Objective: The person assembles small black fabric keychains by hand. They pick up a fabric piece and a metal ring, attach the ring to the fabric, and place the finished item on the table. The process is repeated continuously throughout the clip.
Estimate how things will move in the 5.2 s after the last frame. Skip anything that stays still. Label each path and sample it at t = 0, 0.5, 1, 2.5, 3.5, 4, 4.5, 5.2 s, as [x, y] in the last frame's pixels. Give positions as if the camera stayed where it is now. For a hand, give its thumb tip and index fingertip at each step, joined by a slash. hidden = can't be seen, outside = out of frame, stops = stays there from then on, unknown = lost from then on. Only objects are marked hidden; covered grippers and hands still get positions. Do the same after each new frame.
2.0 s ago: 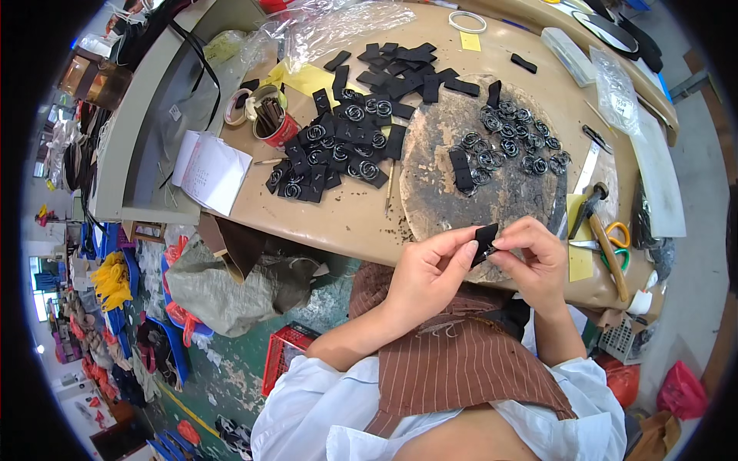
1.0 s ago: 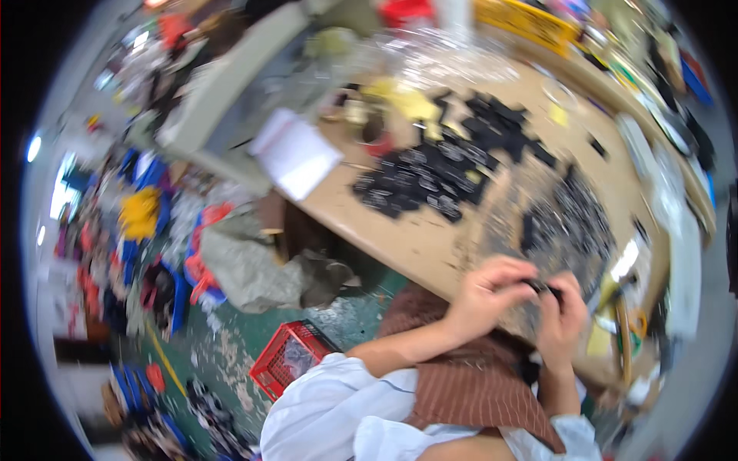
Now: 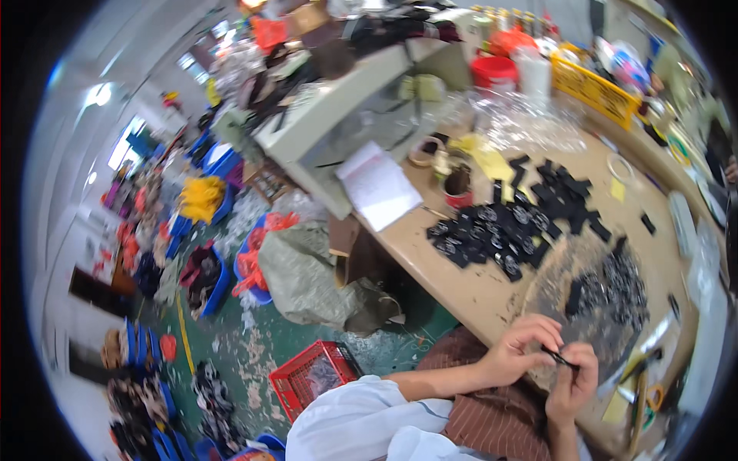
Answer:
black fabric piece with metal ring: [559, 357] [475, 236] hidden hidden hidden hidden hidden hidden
bunch of black fabric pieces: [565, 196] [565, 196] [565, 196] [552, 191] [593, 282] [578, 305] [575, 312] [581, 308]
black fabric loop: [648, 222] [648, 222] [648, 222] [648, 222] [648, 222] [648, 222] [648, 222] [653, 276]
black fabric loop: [519, 161] [519, 161] [519, 161] [519, 161] [519, 161] [519, 161] [532, 176] hidden
left hand: [551, 360]/[552, 350] [487, 242]/[484, 226] [519, 235]/[522, 216] [522, 226]/[527, 158] [584, 301]/[596, 269] [525, 230]/[532, 225] [524, 176]/[530, 172] [553, 356]/[572, 338]
right hand: [561, 362]/[567, 360] [554, 350]/[568, 328] [562, 348]/[563, 342] [560, 228]/[558, 223] [591, 312]/[596, 273] [587, 244]/[594, 217] [592, 301]/[591, 279] [655, 289]/[658, 279]

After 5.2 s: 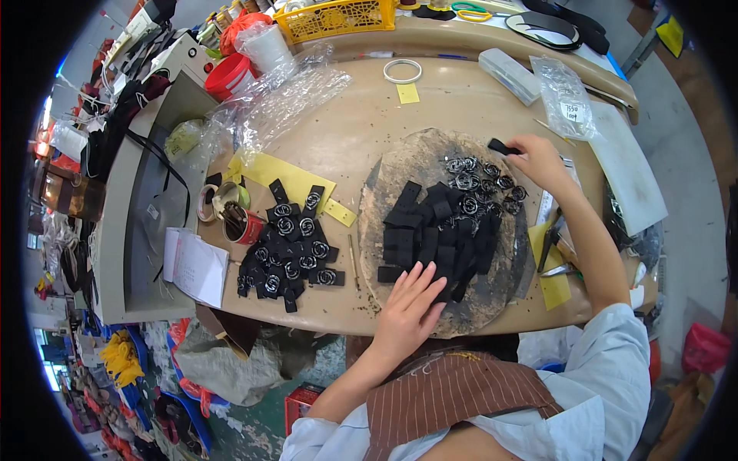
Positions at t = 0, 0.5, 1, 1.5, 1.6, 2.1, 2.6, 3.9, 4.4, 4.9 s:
black fabric loop: [504, 148] [510, 158] [516, 170] stops
metal ring ornament: hidden [512, 179] [444, 317] [433, 331] [437, 321] [441, 360] [452, 286] [449, 296] [447, 330] [437, 322]
black fabric loop: hidden hidden hidden hidden hidden hidden hidden [323, 200] [395, 280] [436, 299]
left hand: [439, 304]/[443, 279] [445, 323]/[448, 301] [442, 318]/[445, 305] [441, 333]/[441, 323] [434, 331]/[434, 318] [435, 352]/[430, 319] [344, 271]/[337, 243] [319, 209]/[317, 198] [380, 277]/[384, 265] [422, 318]/[425, 292]
right hand: [515, 158]/[512, 146] [519, 178]/[513, 170] [453, 329]/[445, 308] [446, 347]/[446, 338] [439, 341]/[445, 334] [451, 368]/[435, 356] [461, 283]/[458, 278] [458, 298]/[458, 288] [454, 331]/[458, 326] [446, 324]/[447, 317]

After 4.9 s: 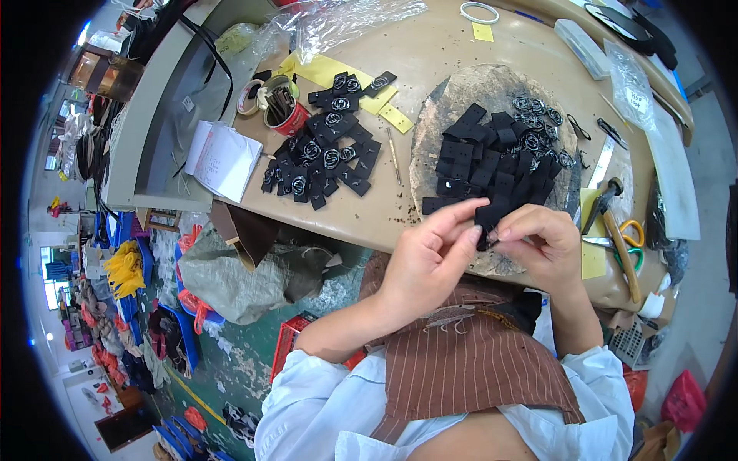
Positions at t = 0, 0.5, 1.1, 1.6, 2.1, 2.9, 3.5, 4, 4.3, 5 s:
metal ring ornament: [489, 241] [485, 246] [477, 229] [482, 241] [488, 290] hidden hidden hidden hidden hidden
black fabric loop: [489, 219] [485, 233] [477, 223] [482, 235] [484, 279] [389, 178] hidden hidden hidden hidden
metal ring ornament: hidden hidden hidden hidden hidden hidden [575, 187] [512, 260] [501, 258] [493, 264]
left hand: [472, 236]/[477, 210] [475, 249]/[483, 216] [467, 238]/[459, 208] [471, 250]/[473, 234] [473, 293]/[480, 258] [386, 191]/[382, 179] [482, 222]/[486, 199] [497, 265]/[512, 241] [490, 255]/[495, 244] [489, 249]/[492, 239]
right hand: [497, 247]/[503, 237] [495, 247]/[496, 232] [489, 235]/[488, 219] [492, 245]/[494, 225] [507, 278]/[502, 284] [557, 185]/[565, 162] [572, 197]/[574, 178] [522, 274]/[522, 272] [510, 274]/[510, 263] [498, 280]/[499, 266]

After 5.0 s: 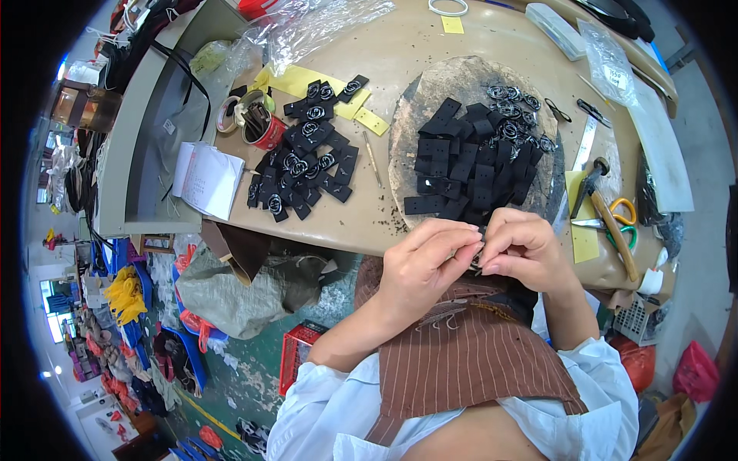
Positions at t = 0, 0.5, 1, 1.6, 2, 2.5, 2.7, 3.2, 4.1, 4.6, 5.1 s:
metal ring ornament: [477, 258] [467, 247] [463, 235] [543, 226] [517, 246] [500, 240] [495, 241] [488, 245] [481, 241] [477, 235] [477, 233]
black fabric loop: hidden hidden hidden hidden [469, 197] [495, 213] [496, 220] [487, 234] [479, 230] stops
left hand: [472, 244]/[474, 234] [457, 231]/[456, 222] [454, 230]/[455, 219] [491, 203]/[472, 177] [486, 189]/[483, 177] [477, 223]/[478, 198] [475, 233]/[479, 202] [476, 238]/[485, 216] [465, 234]/[476, 220] [463, 231]/[464, 218] [467, 239]/[465, 225]
right hand: [484, 274]/[484, 259] [463, 268]/[473, 239] [458, 263]/[464, 252] [541, 238]/[554, 219] [520, 253]/[527, 235] [506, 249]/[514, 236] [505, 248]/[511, 235] [500, 247]/[500, 234] [488, 242]/[493, 220] [483, 244]/[485, 228] [488, 239]/[487, 218]

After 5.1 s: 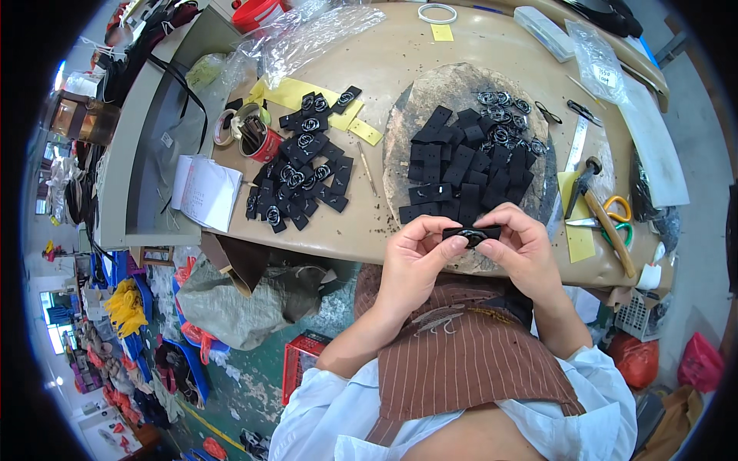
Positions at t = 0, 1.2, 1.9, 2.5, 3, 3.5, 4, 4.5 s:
metal ring ornament: [470, 237] [453, 260] hidden hidden hidden hidden hidden hidden
black fabric loop: [470, 233] [455, 254] [329, 176] hidden hidden hidden hidden hidden
metal ring ornament: hidden hidden hidden [560, 170] [454, 215] [461, 226] [464, 239] [452, 229]
left hand: [461, 244]/[459, 230] [442, 259]/[445, 238] [332, 177]/[328, 169] [376, 178]/[354, 156] [447, 220]/[453, 199] [451, 235]/[456, 211] [455, 244]/[460, 225] [441, 234]/[443, 213]
right hand: [482, 243]/[480, 223] [468, 262]/[466, 252] [530, 162]/[527, 143] [559, 164]/[560, 158] [485, 215]/[483, 195] [470, 227]/[472, 219] [470, 259]/[468, 234] [462, 254]/[466, 230]

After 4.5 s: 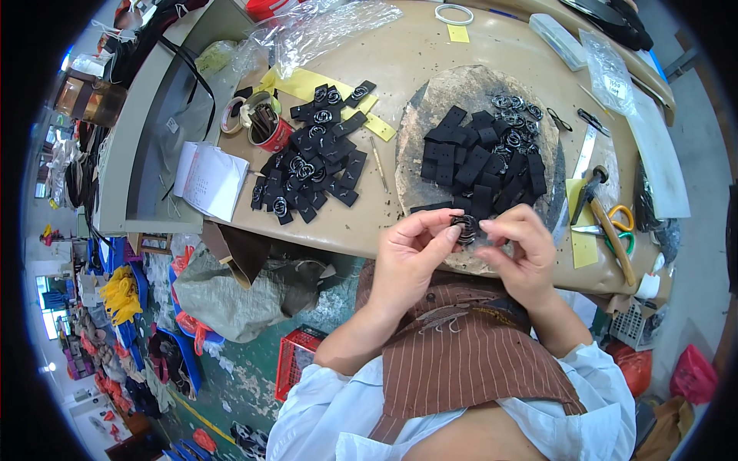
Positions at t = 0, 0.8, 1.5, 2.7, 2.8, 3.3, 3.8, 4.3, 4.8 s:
metal ring ornament: [465, 228] [481, 267] [534, 241] [495, 246] [495, 247] [491, 242] [482, 240] [479, 255] [475, 250]
black fabric loop: hidden hidden hidden [495, 231] [494, 233] [490, 238] [482, 235] [480, 249] [475, 245]
left hand: [453, 233]/[456, 212] [470, 269]/[466, 210] [471, 173]/[465, 154] [482, 243]/[486, 209] [480, 248]/[487, 217] [480, 255]/[480, 216] [480, 252]/[474, 230] [470, 260]/[472, 244] [470, 254]/[471, 228]
right hand: [474, 254]/[480, 230] [489, 278]/[476, 252] [541, 253]/[538, 221] [498, 255]/[505, 240] [497, 257]/[504, 242] [495, 248]/[491, 227] [489, 247]/[490, 228] [487, 261]/[488, 235] [490, 251]/[489, 239]

